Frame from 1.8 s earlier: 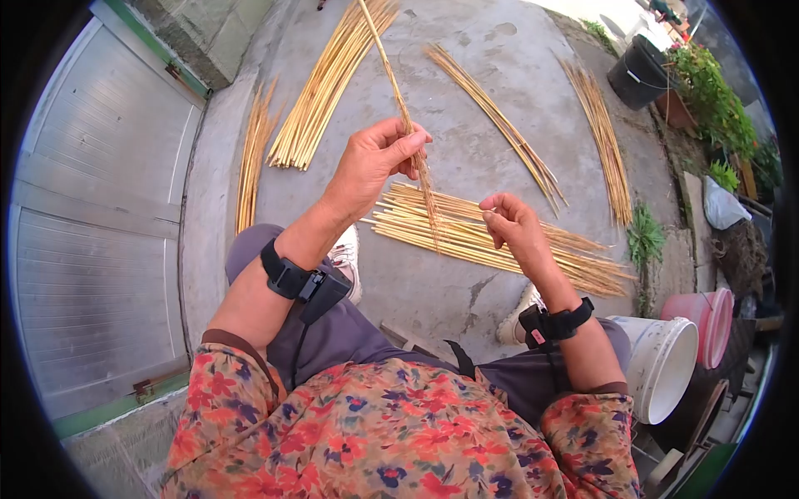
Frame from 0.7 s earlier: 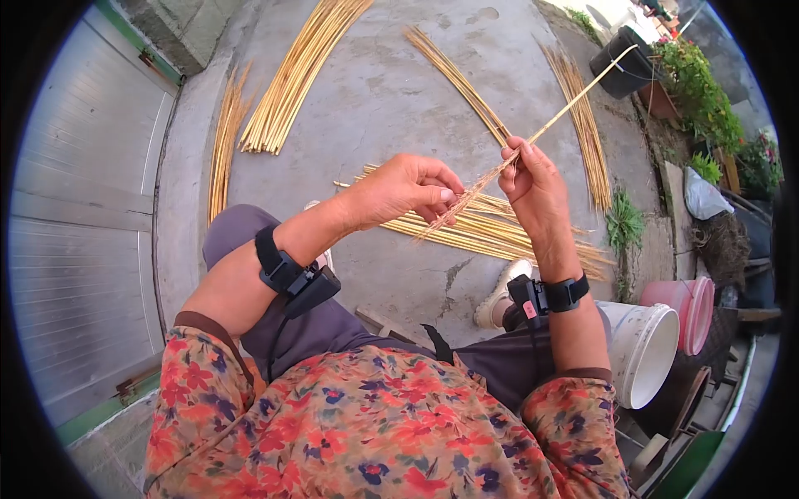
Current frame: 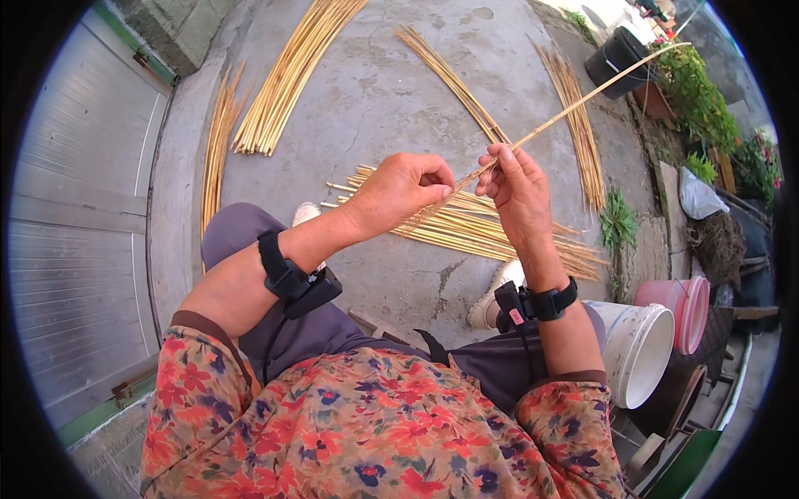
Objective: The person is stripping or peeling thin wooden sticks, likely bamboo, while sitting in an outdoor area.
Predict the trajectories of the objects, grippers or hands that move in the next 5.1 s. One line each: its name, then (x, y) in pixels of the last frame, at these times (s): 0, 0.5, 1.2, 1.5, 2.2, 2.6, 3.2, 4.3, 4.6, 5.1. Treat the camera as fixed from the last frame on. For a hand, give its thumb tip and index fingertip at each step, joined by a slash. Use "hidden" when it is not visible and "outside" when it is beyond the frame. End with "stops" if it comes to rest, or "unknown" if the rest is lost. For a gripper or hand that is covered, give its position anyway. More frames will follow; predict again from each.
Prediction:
long thin straw stalk with frayed tassel: (532, 135) (531, 135) (527, 136) (539, 142) (516, 144) (502, 145) (503, 149) (502, 146) (499, 149) (506, 148)
left hand: (447, 192)/(450, 190) (445, 194)/(445, 191) (436, 190)/(434, 189) (427, 190)/(427, 188) (448, 192)/(453, 189) (439, 192)/(440, 194) (438, 185)/(443, 189) (435, 190)/(434, 197) (439, 191)/(441, 208) (433, 185)/(433, 186)
right hand: (509, 150)/(491, 150) (505, 152)/(485, 151) (500, 153)/(482, 154) (517, 151)/(497, 150) (495, 162)/(481, 154) (476, 165)/(463, 158) (481, 164)/(468, 166) (481, 166)/(464, 158) (480, 162)/(470, 165) (482, 160)/(477, 168)

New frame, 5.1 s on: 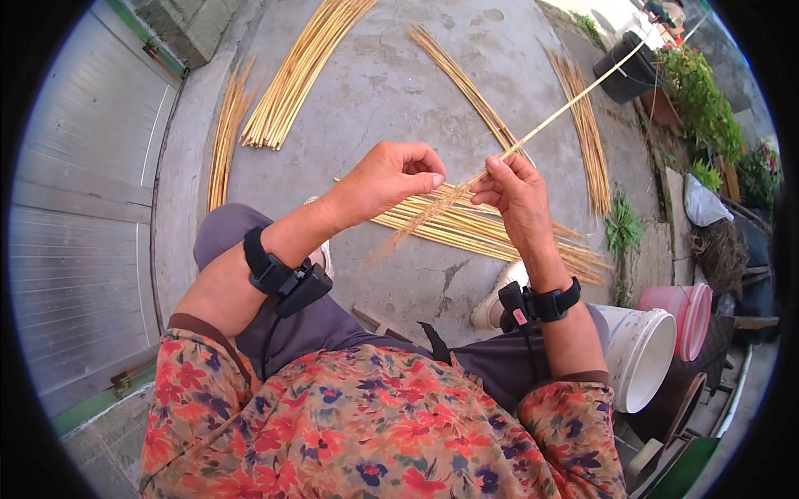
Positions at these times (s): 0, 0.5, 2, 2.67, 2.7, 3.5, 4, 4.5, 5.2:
long thin straw stalk with frayed tassel: (517, 146) (516, 139) (550, 142) (511, 143) (511, 143) (506, 146) (515, 147) (526, 148) (531, 142)
left hand: (444, 180)/(444, 181) (441, 204)/(440, 198) (416, 192)/(404, 190) (452, 191)/(453, 191) (451, 191)/(452, 191) (449, 183)/(448, 192) (439, 178)/(437, 198) (434, 200)/(436, 199) (437, 207)/(434, 203)
right hand: (492, 157)/(488, 165) (480, 155)/(482, 168) (527, 145)/(517, 155) (490, 153)/(484, 162) (489, 153)/(484, 162) (491, 155)/(484, 163) (504, 154)/(493, 158) (516, 155)/(503, 151) (503, 155)/(497, 155)

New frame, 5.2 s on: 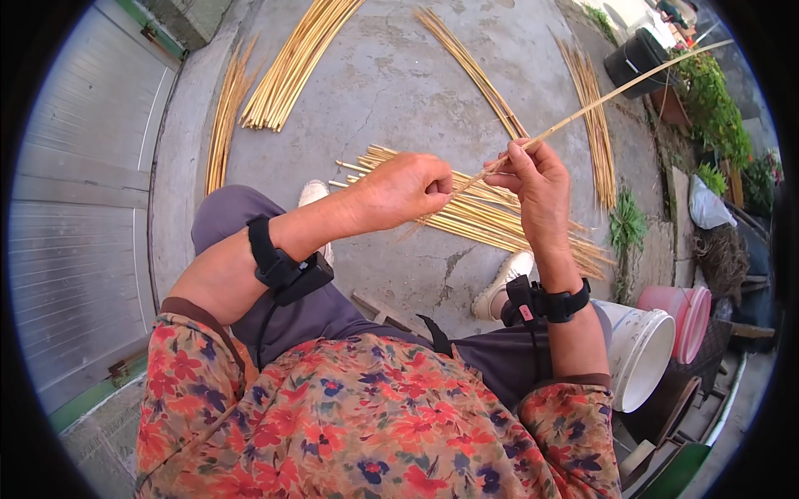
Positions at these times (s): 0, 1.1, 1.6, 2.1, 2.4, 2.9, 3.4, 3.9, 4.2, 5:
long thin straw stalk with frayed tassel: (546, 135) (552, 142) (563, 152) (562, 138) (558, 135) (553, 134) (553, 134) (591, 146) (571, 140) (560, 134)
left hand: (444, 197)/(441, 193) (428, 173)/(425, 177) (451, 191)/(452, 200) (448, 178)/(447, 176) (449, 185)/(447, 182) (447, 191)/(445, 188) (439, 190)/(436, 186) (429, 177)/(416, 178) (455, 182)/(455, 176) (456, 189)/(458, 183)
right hand: (516, 146)/(509, 145) (534, 149)/(523, 146) (564, 154)/(553, 143) (550, 139)/(541, 138) (540, 138)/(532, 138) (531, 138)/(526, 141) (522, 144)/(518, 146) (565, 142)/(557, 147) (542, 139)/(536, 146) (526, 138)/(525, 150)

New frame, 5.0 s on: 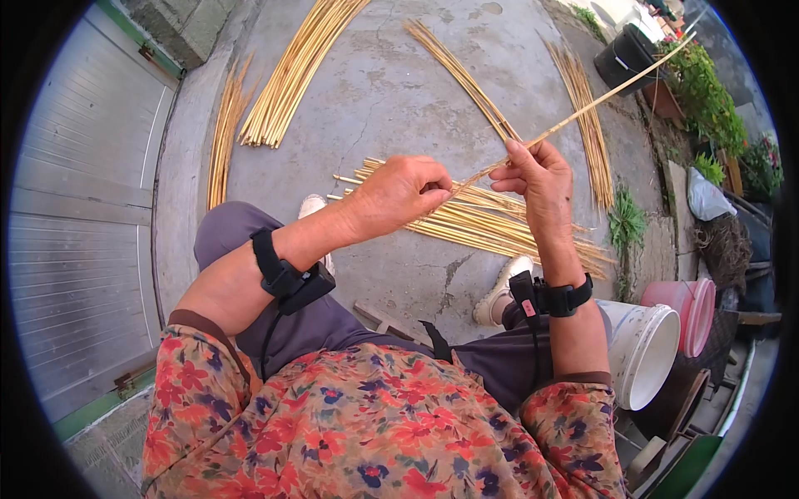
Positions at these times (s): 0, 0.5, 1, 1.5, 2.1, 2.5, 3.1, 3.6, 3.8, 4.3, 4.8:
long thin straw stalk with frayed tassel: (544, 135) (544, 134) (580, 151) (521, 130) (462, 69) (459, 66) (448, 64) (408, 42) (416, 42) (445, 56) (445, 56)
left hand: (446, 195)/(447, 190) (437, 191)/(435, 186) (436, 178)/(429, 183) (470, 188)/(469, 202) (450, 133)/(454, 137) (450, 135)/(450, 140) (438, 137)/(439, 141) (426, 114)/(425, 117) (425, 119)/(420, 125) (452, 134)/(443, 140) (452, 135)/(442, 141)
right hand: (511, 142)/(512, 154) (511, 142)/(510, 155) (562, 148)/(552, 156) (509, 132)/(501, 139) (463, 173)/(462, 160) (454, 165)/(454, 156) (451, 161)/(449, 154) (438, 206)/(434, 200) (455, 187)/(458, 176) (457, 149)/(465, 139) (456, 149)/(465, 138)

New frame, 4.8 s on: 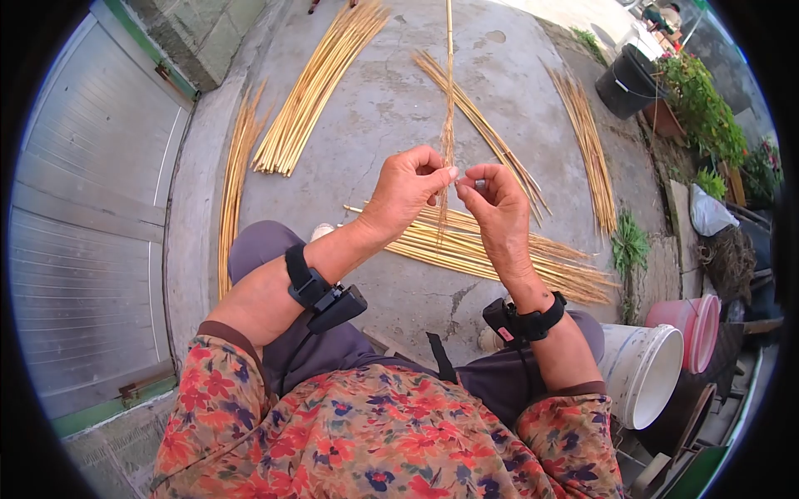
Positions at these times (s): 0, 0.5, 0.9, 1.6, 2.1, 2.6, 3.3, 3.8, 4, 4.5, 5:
long thin straw stalk with frayed tassel: (449, 97) (454, 98) (459, 100) (422, 98) (442, 101) (416, 94) (446, 102) (447, 102) (446, 102) (374, 70) (412, 86)
left hand: (456, 173)/(447, 179) (457, 172)/(449, 179) (458, 176)/(451, 181) (441, 165)/(441, 177) (448, 171)/(450, 181) (439, 157)/(435, 166) (460, 176)/(454, 183) (461, 179)/(451, 186) (460, 183)/(452, 189) (418, 136)/(412, 143) (444, 152)/(437, 158)
right hand: (460, 186)/(468, 176) (460, 184)/(464, 173) (461, 185)/(465, 178) (481, 186)/(478, 175) (463, 190)/(464, 176) (473, 193)/(477, 180) (462, 189)/(467, 178) (459, 188)/(465, 178) (462, 187)/(466, 176) (450, 264)/(447, 250) (456, 200)/(460, 187)

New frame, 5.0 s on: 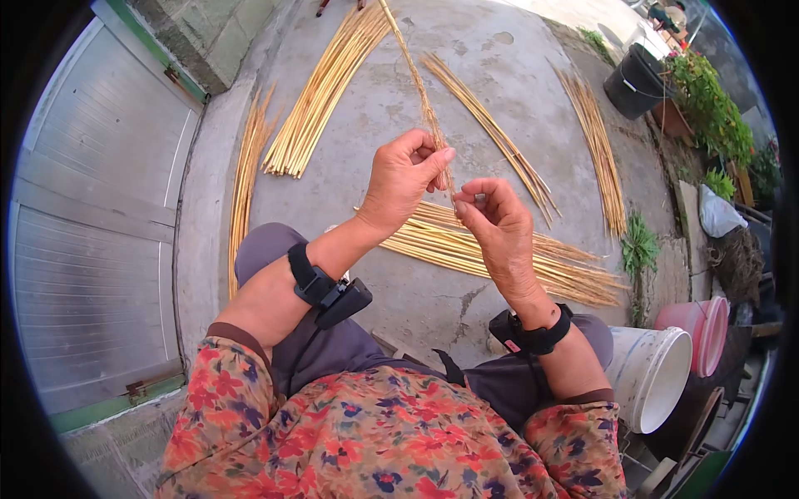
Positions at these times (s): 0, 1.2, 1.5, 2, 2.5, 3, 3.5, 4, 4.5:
long thin straw stalk with frayed tassel: (419, 87) (377, 71) (425, 96) (434, 103) (437, 104) (421, 95) (473, 115) (486, 119) (484, 118)
left hand: (452, 153)/(445, 159) (430, 140)/(427, 148) (452, 162)/(451, 169) (460, 172)/(457, 177) (466, 179)/(459, 184) (450, 165)/(442, 172) (491, 190)/(480, 195) (501, 197)/(490, 201) (504, 202)/(498, 205)
right hand: (464, 201)/(468, 188) (471, 233)/(473, 231) (477, 197)/(483, 185) (466, 202)/(471, 191) (469, 198)/(472, 191) (477, 248)/(479, 239) (488, 213)/(495, 204) (498, 216)/(505, 208) (499, 221)/(507, 212)

